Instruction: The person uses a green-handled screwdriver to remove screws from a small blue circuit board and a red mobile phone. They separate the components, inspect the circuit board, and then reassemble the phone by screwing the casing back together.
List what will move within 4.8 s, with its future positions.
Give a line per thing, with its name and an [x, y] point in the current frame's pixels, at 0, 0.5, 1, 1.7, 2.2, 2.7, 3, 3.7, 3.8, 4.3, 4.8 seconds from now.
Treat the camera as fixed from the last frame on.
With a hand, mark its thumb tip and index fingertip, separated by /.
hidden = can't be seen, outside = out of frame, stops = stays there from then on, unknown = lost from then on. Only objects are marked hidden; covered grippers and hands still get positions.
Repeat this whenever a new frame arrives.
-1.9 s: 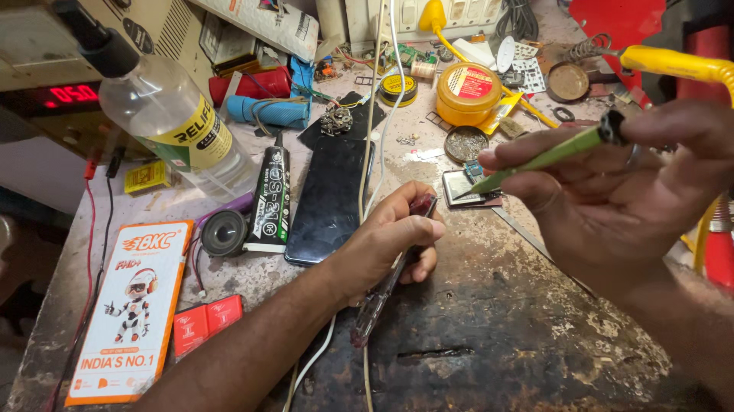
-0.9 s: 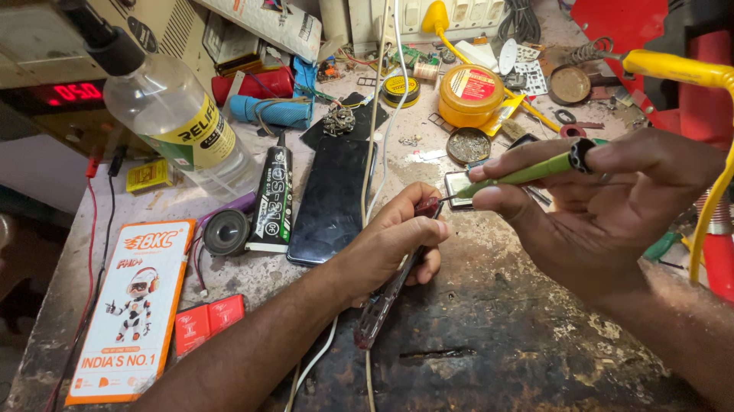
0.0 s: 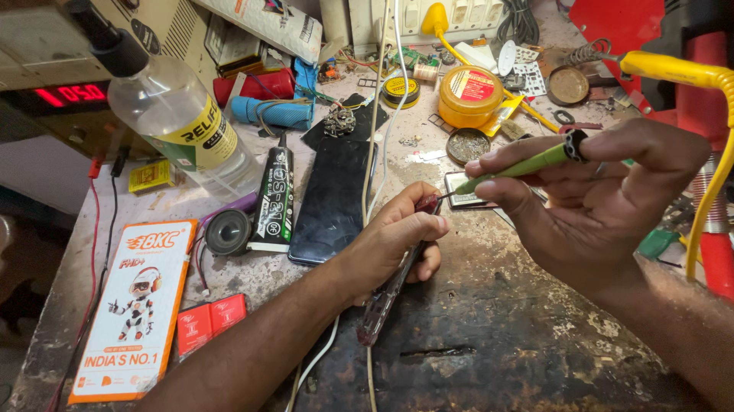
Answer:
green-handled screwdriver: [518, 169] [513, 175] [501, 165] [497, 156] [488, 154] [499, 153] [502, 152] [489, 179] [485, 184] [473, 185] [457, 199]
red mobile phone: [397, 275] [395, 277] [397, 271] [401, 276] [401, 278] [402, 276] [402, 274] [421, 280] [423, 279] [428, 278] [419, 274]
left hand: [442, 222]/[445, 210] [441, 225]/[440, 214] [436, 218]/[435, 213] [447, 220]/[445, 215] [449, 219]/[446, 215] [447, 218]/[447, 213] [447, 218]/[448, 212] [469, 234]/[443, 210] [475, 231]/[443, 205] [448, 235]/[430, 197] [438, 223]/[438, 196]
right hand: [489, 181]/[585, 135] [468, 200]/[585, 146] [473, 181]/[560, 127] [490, 174]/[550, 117] [478, 184]/[536, 115] [481, 179]/[543, 112] [467, 190]/[562, 116] [467, 201]/[457, 157] [467, 205]/[455, 164] [459, 210]/[468, 180] [454, 211]/[466, 176]

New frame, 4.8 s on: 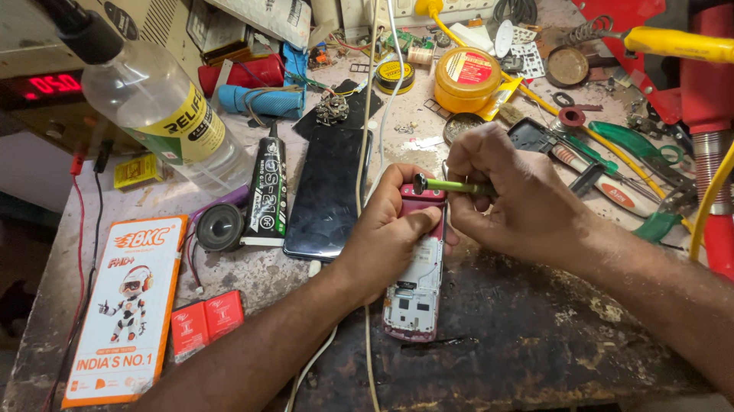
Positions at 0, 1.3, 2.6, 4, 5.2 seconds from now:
green-handled screwdriver: [454, 187] [526, 166] hidden hidden hidden
red mobile phone: [417, 263] [412, 243] [447, 253] [426, 241] [400, 194]
metal tweezers: [561, 255] [561, 255] hidden hidden [564, 101]
left hand: [435, 211]/[435, 184] [411, 177]/[416, 166] [414, 199]/[426, 141] [436, 228]/[445, 190] [454, 229]/[448, 163]
right hand: [452, 199]/[463, 162] [535, 190]/[541, 161] [447, 190]/[442, 167] [490, 156]/[471, 136] [510, 130]/[521, 114]

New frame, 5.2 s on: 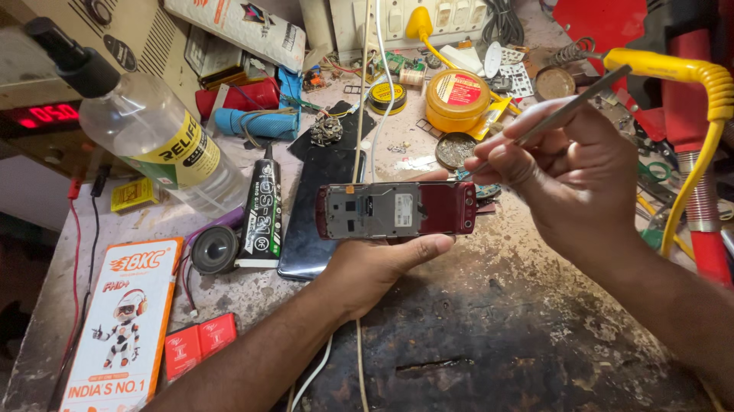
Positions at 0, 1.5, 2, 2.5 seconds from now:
red mobile phone: [396, 211] [375, 193] [372, 201] [362, 196]
metal tweezers: [550, 121] [551, 137] [541, 164] [530, 280]
left hand: [450, 245]/[443, 179] [429, 225]/[411, 158] [433, 230]/[402, 167] [428, 216]/[391, 167]
right hand: [501, 148]/[511, 132] [495, 169]/[511, 147] [476, 197]/[496, 169] [448, 234]/[467, 230]

